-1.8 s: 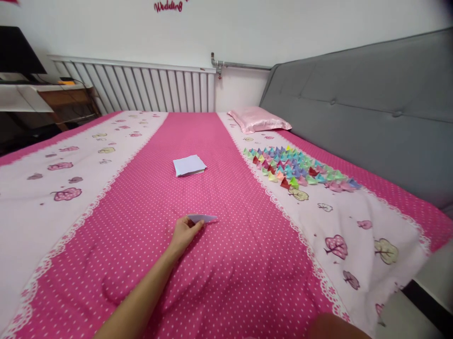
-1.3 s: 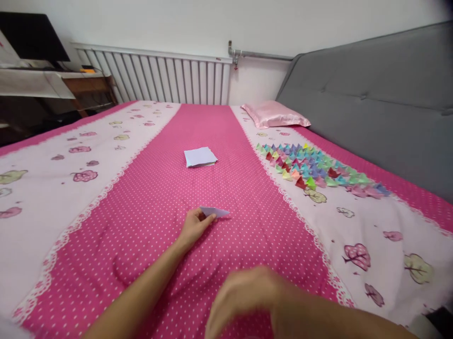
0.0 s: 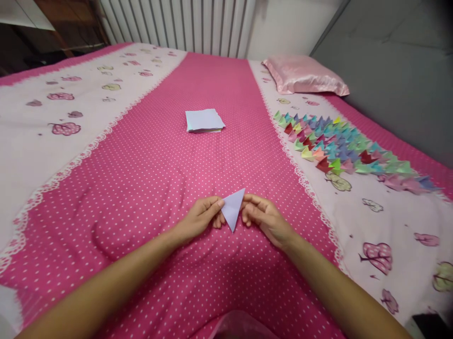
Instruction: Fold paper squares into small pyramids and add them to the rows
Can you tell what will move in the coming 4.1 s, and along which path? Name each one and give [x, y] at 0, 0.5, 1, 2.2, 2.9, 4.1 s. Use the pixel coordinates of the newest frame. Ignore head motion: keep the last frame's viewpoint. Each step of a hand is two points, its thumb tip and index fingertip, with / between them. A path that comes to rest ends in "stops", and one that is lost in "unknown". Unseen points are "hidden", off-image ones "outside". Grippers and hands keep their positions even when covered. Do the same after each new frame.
left hand: [227, 202]/[226, 218] [227, 203]/[225, 221] [225, 205]/[224, 201] [232, 214]/[228, 209] stops
right hand: [243, 207]/[237, 202] [237, 214]/[232, 209] [235, 211]/[235, 205] [232, 213]/[229, 205] [230, 211]/[229, 205] [230, 210]/[228, 205]

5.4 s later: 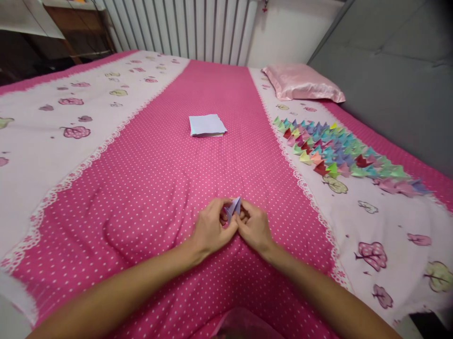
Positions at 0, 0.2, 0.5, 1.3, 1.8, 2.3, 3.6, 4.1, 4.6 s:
lavender folded paper: [234, 208] [235, 209] [233, 213] [237, 215] [240, 219] [241, 217] [229, 199] [232, 212] [234, 204]
left hand: [232, 218]/[233, 205] [235, 216]/[232, 204] [229, 218]/[233, 201] [228, 222]/[238, 201] [229, 226]/[236, 201] [234, 226]/[235, 198] [228, 202]/[230, 199] [237, 215]/[231, 213] [236, 214]/[234, 210]
right hand: [236, 215]/[232, 215] [240, 217]/[231, 204] [241, 218]/[230, 205] [237, 215]/[237, 206] [240, 215]/[234, 206] [240, 216]/[232, 202] [238, 202]/[231, 196] [242, 200]/[234, 202] [237, 210]/[242, 208]

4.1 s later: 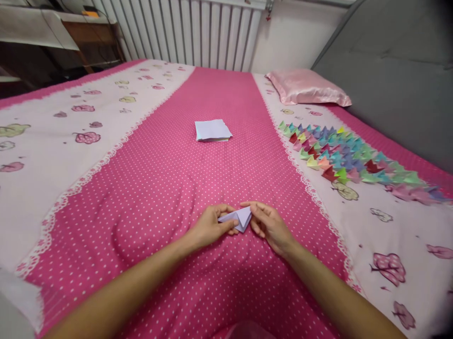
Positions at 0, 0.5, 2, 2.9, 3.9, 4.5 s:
lavender folded paper: [239, 218] [241, 210] [241, 222] [245, 229] [252, 226] [240, 225]
left hand: [245, 221]/[239, 219] [245, 220]/[241, 216] [241, 214]/[238, 224] [244, 222]/[250, 217] [246, 235]/[245, 222] [231, 221]/[241, 217]
right hand: [250, 206]/[241, 207] [246, 216]/[250, 214] [247, 213]/[242, 216] [241, 223]/[237, 209] [251, 223]/[245, 216] [247, 221]/[233, 211]

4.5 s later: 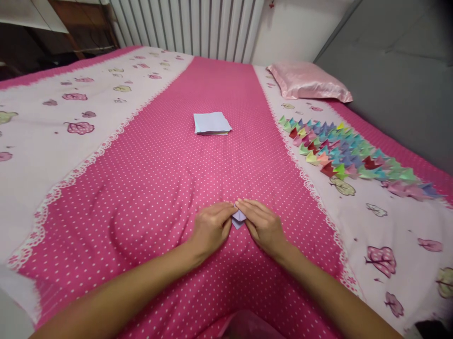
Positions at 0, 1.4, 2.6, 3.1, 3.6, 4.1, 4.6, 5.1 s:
left hand: [230, 215]/[240, 211] [235, 221]/[234, 208] [234, 218]/[234, 219] [234, 217]/[233, 218] [231, 209]/[228, 213] [232, 211]/[233, 211] [227, 212]/[233, 211] [224, 218]/[238, 209]
right hand: [245, 215]/[232, 205] [239, 225]/[239, 210] [244, 224]/[241, 215] [246, 218]/[240, 218] [245, 212]/[244, 210] [242, 212]/[239, 209] [249, 216]/[236, 208] [252, 218]/[238, 205]

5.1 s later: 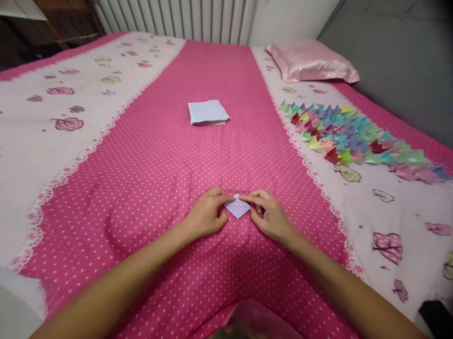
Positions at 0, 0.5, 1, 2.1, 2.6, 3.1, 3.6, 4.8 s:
lavender folded paper: [238, 206] [240, 200] [240, 204] [239, 209] [242, 212] [242, 213] [241, 210] [242, 215]
left hand: [223, 211]/[237, 201] [235, 204]/[238, 205] [235, 207]/[238, 209] [245, 214]/[235, 207] [243, 215]/[246, 213] [242, 216]/[246, 214] [241, 213]/[245, 211] [238, 217]/[242, 216]
right hand: [252, 210]/[238, 198] [249, 202]/[242, 202] [245, 207]/[241, 202] [244, 212]/[253, 210] [248, 214]/[244, 211] [250, 215]/[244, 212] [257, 209]/[248, 206] [244, 214]/[242, 217]

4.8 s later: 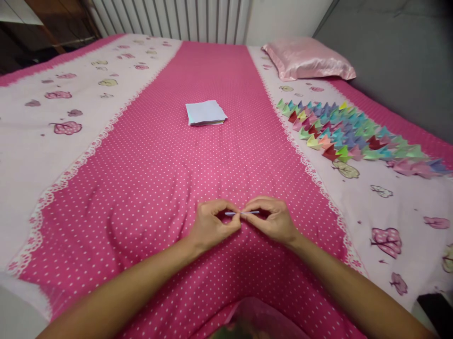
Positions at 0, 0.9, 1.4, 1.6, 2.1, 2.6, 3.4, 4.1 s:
lavender folded paper: [241, 214] [245, 200] [240, 205] [241, 207] [241, 207] [247, 214] [237, 206] [240, 212]
left hand: [237, 216]/[241, 215] [246, 214]/[244, 199] [239, 202]/[243, 203] [240, 204]/[245, 204] [239, 205]/[244, 210] [246, 213]/[251, 202] [249, 218]/[250, 213] [254, 222]/[249, 224]
right hand: [243, 214]/[241, 216] [249, 204]/[252, 202] [248, 209]/[244, 202] [245, 214]/[244, 204] [245, 212]/[243, 206] [247, 210]/[241, 205] [244, 213]/[236, 203] [241, 213]/[242, 213]

